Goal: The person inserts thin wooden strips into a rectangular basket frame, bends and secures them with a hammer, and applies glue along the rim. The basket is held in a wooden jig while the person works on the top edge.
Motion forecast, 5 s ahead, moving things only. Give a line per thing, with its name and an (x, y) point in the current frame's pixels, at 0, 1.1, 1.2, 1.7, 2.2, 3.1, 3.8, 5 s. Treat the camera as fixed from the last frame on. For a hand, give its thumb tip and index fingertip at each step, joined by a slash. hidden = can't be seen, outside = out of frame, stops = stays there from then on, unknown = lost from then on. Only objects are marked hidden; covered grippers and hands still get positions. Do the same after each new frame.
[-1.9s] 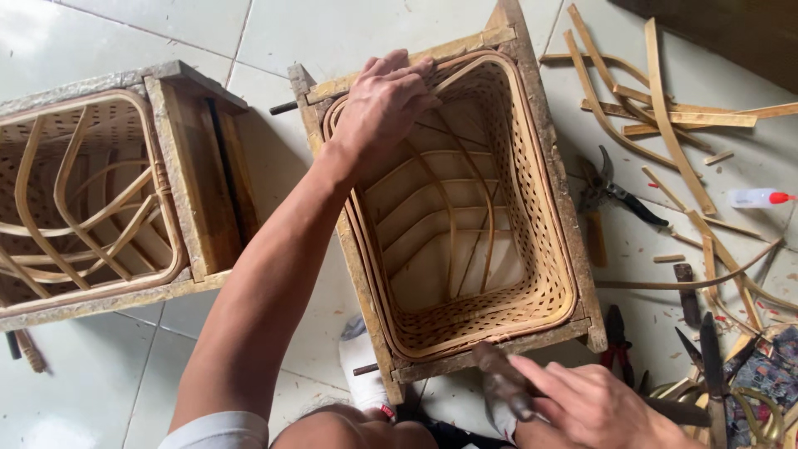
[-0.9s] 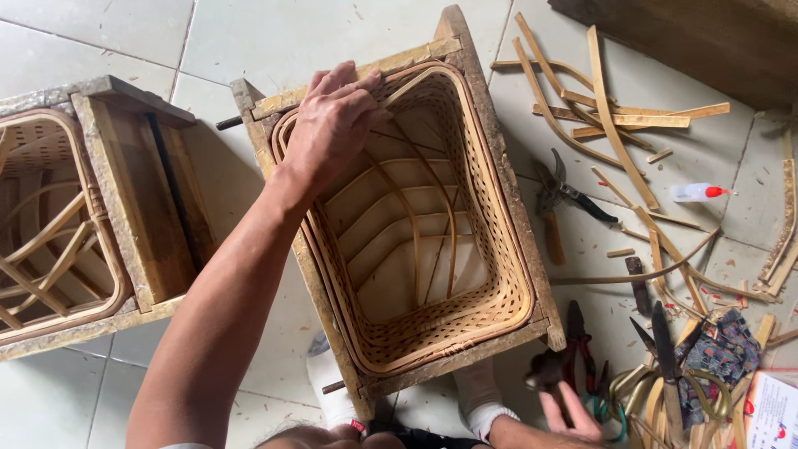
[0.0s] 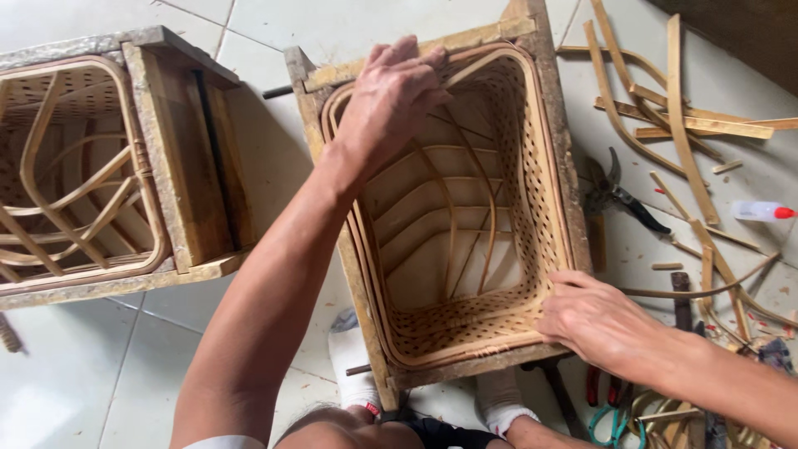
woven basket in wooden jig: (446, 206) (457, 233) (460, 235) (465, 223) (472, 227) (477, 242) (469, 241) (448, 210)
long curved wooden strip: (678, 125) (678, 125) (678, 125) (678, 125) (678, 125) (678, 125) (678, 125) (673, 193)
left hand: (446, 101)/(439, 82) (437, 114)/(431, 104) (436, 114)/(432, 101) (450, 117)/(443, 105) (439, 112)/(436, 103) (441, 115)/(442, 77) (445, 98)/(447, 76) (426, 84)/(437, 63)
right hand: (552, 337)/(552, 337) (439, 358)/(426, 325) (468, 300)/(458, 273) (375, 226)/(369, 210) (362, 222)/(354, 211) (548, 173)/(510, 159) (548, 173)/(510, 161) (623, 50)/(612, 17)

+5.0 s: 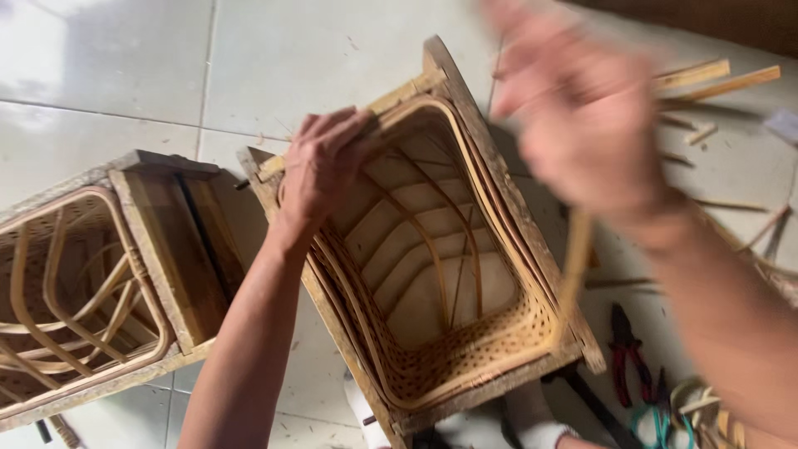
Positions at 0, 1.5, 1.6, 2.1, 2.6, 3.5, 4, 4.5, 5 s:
woven basket in wooden jig: (421, 249) (443, 232) (440, 239) (445, 261) (434, 262) (431, 252) (438, 274) (468, 256) (477, 277)
ball-peen hammer: (596, 405) (596, 405) (596, 405) (596, 405) (596, 405) (596, 405) (596, 405) (596, 405) (578, 379)
long curved wooden strip: (580, 224) (497, 215) (500, 226) (499, 238) (492, 216) (473, 207) (467, 201) (477, 177) (482, 200)
left hand: (371, 138)/(375, 117) (362, 146)/(391, 108) (361, 146)/(392, 109) (377, 170)/(363, 101) (400, 171)/(364, 115) (335, 166)/(301, 166) (319, 247)/(292, 244) (329, 245)/(305, 247) (346, 275)/(312, 282)
right hand: (505, 88)/(488, 59) (411, 153)/(400, 132) (416, 159)/(405, 142) (421, 196)/(417, 146) (522, 270)/(550, 200) (571, 337)/(581, 295) (625, 256)/(644, 233) (608, 372)/(620, 367) (669, 248)/(652, 247)

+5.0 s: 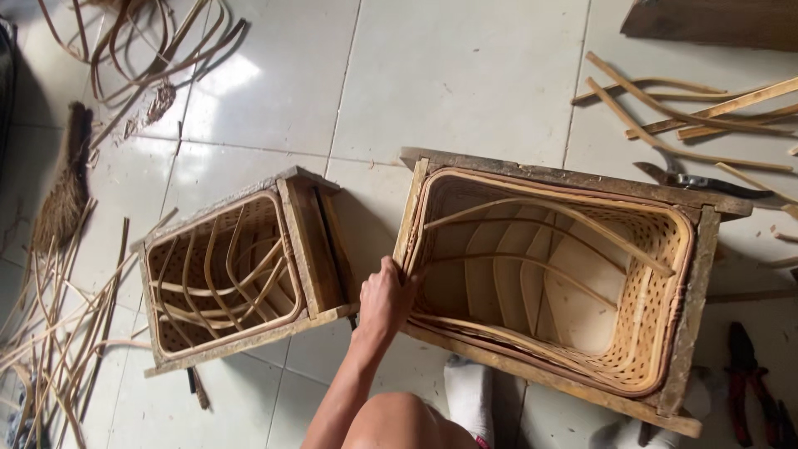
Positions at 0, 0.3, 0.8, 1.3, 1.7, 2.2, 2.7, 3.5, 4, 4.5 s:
woven basket in wooden jig: (546, 281) (545, 289) (547, 295) (546, 295) (532, 280) (515, 263) (514, 281) (537, 263) (526, 267) (539, 289)
ball-peen hammer: (644, 352) (581, 274) (454, 324) (441, 324) (480, 300) (409, 253) (432, 213) (441, 281) (427, 319) (415, 351)
long curved wooden strip: (549, 205) (531, 207) stops
left hand: (424, 270)/(395, 275) (423, 281)/(392, 276) (415, 280)/(387, 276) (409, 278)/(384, 274) (414, 265)/(363, 234) (408, 263)/(366, 236) (407, 262)/(385, 258) (400, 279)/(381, 278) (421, 256)/(390, 242) (420, 257)/(398, 251)
right hand: (743, 234)/(733, 242) (591, 200)/(538, 235) (465, 281)/(435, 300) (449, 273)/(424, 296) (467, 278)/(460, 294) (407, 249)/(412, 231) (425, 200)/(433, 192) (436, 258)/(429, 264) (418, 334)/(410, 293) (406, 348)/(410, 328)

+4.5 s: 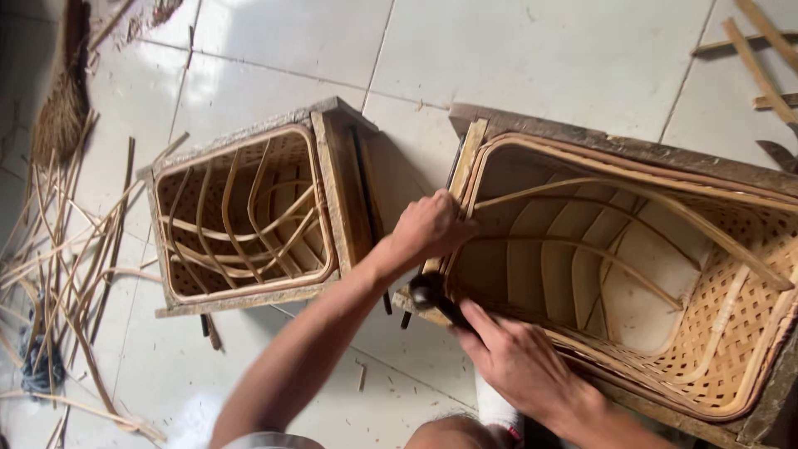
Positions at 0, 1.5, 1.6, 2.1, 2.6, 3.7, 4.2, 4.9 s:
woven basket in wooden jig: (617, 268) (584, 242) (587, 240) (605, 251) (581, 242) (564, 231) (571, 217) (551, 228)
ball-peen hammer: (480, 337) outside outside outside outside outside (785, 412) (779, 389)
long curved wooden strip: (642, 190) (642, 190) (642, 190) (642, 190) (642, 190) (572, 155) (572, 142) (572, 154)
left hand: (475, 219)/(447, 209) (610, 382)/(624, 326) (606, 379)/(626, 323) (684, 285)/(689, 241) (714, 175)/(716, 130) (701, 144)/(680, 110) (742, 140)/(680, 91) (449, 232)/(414, 208)
right hand: (466, 330)/(469, 305) outside outside outside outside outside (774, 423)/(791, 401) outside

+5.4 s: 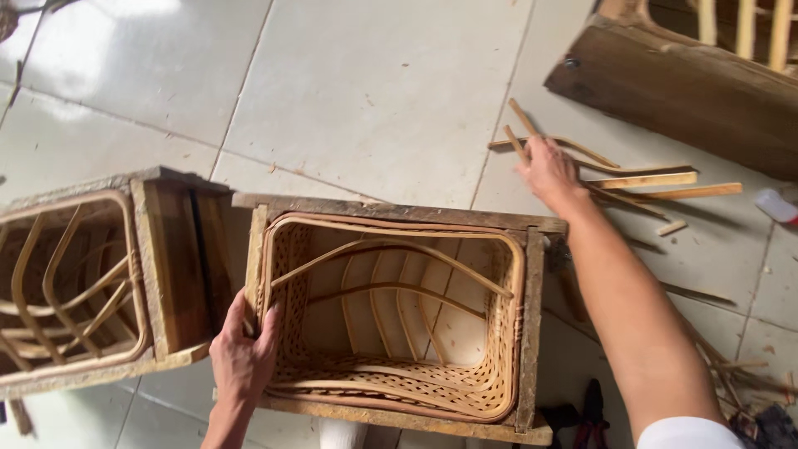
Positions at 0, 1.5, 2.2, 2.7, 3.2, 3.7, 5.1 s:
woven basket in wooden jig: (393, 317) (393, 302) (375, 308) (380, 301) (380, 303) (373, 312) (390, 297)
long curved wooden strip: (393, 242) (380, 236) (362, 244) (354, 249) (345, 254) (334, 259) (387, 231)
curved wooden strip: (549, 193) (543, 214) (345, 260) (336, 283) (337, 289) (351, 285) (389, 255)
left hand: (273, 311)/(246, 285) (265, 310)/(242, 287) (255, 325)/(223, 305) (258, 320)/(224, 302) (254, 322)/(221, 303) (248, 327)/(211, 302) (390, 415)/(389, 352)
right hand: (517, 165)/(526, 156) (529, 213)/(522, 206) (303, 254)/(275, 236) (273, 296)/(258, 277) (270, 303)/(255, 285) (286, 303)/(276, 288) (499, 354)/(537, 318)

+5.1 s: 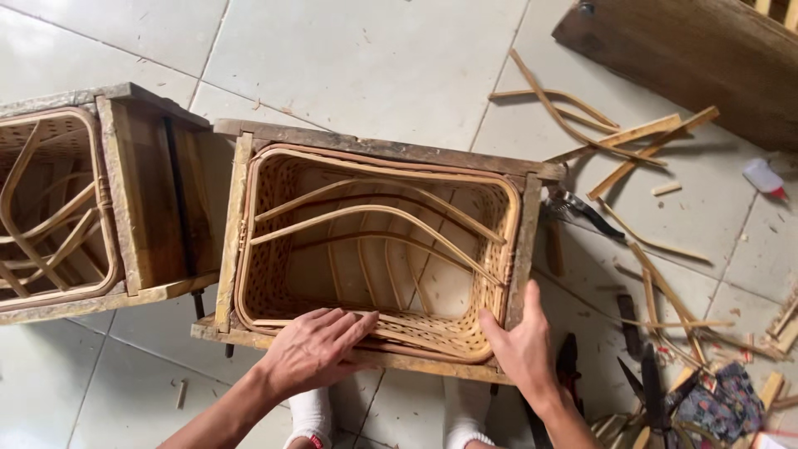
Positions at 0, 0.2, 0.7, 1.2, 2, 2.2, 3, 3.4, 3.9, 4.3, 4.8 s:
woven basket in wooden jig: (378, 252) (376, 263) (363, 280) (377, 272) (365, 258) (361, 260) (367, 256) (369, 275) (372, 270) (370, 264) (389, 267)
curved wooden strip: (567, 128) (567, 128) (567, 128) (576, 120) (338, 253) (340, 263) (360, 256) (364, 263) (390, 251) stops
short curved wooden strip: (557, 96) (557, 96) (557, 96) (557, 96) (557, 96) (557, 96) (557, 96) (557, 96) (556, 92) (625, 60) (606, 302)
left hand: (371, 368)/(374, 308) (372, 375)/(375, 324) (371, 385)/(374, 333) (257, 304)/(202, 276) (235, 302)/(200, 283) (235, 303)/(199, 283) (230, 312)/(221, 284) (240, 309)/(208, 282) (250, 305)/(207, 272) (256, 302)/(215, 273) (438, 388)/(442, 319)
right hand: (482, 315)/(522, 283) (494, 314)/(523, 279) (563, 222)/(569, 199) (555, 104)/(559, 98) (255, 269)/(234, 249) (259, 287)/(238, 269) (274, 292)/(258, 282) (310, 272)/(308, 263) (523, 114)/(530, 83) (622, 34)/(618, 36) (583, 250)/(587, 235)

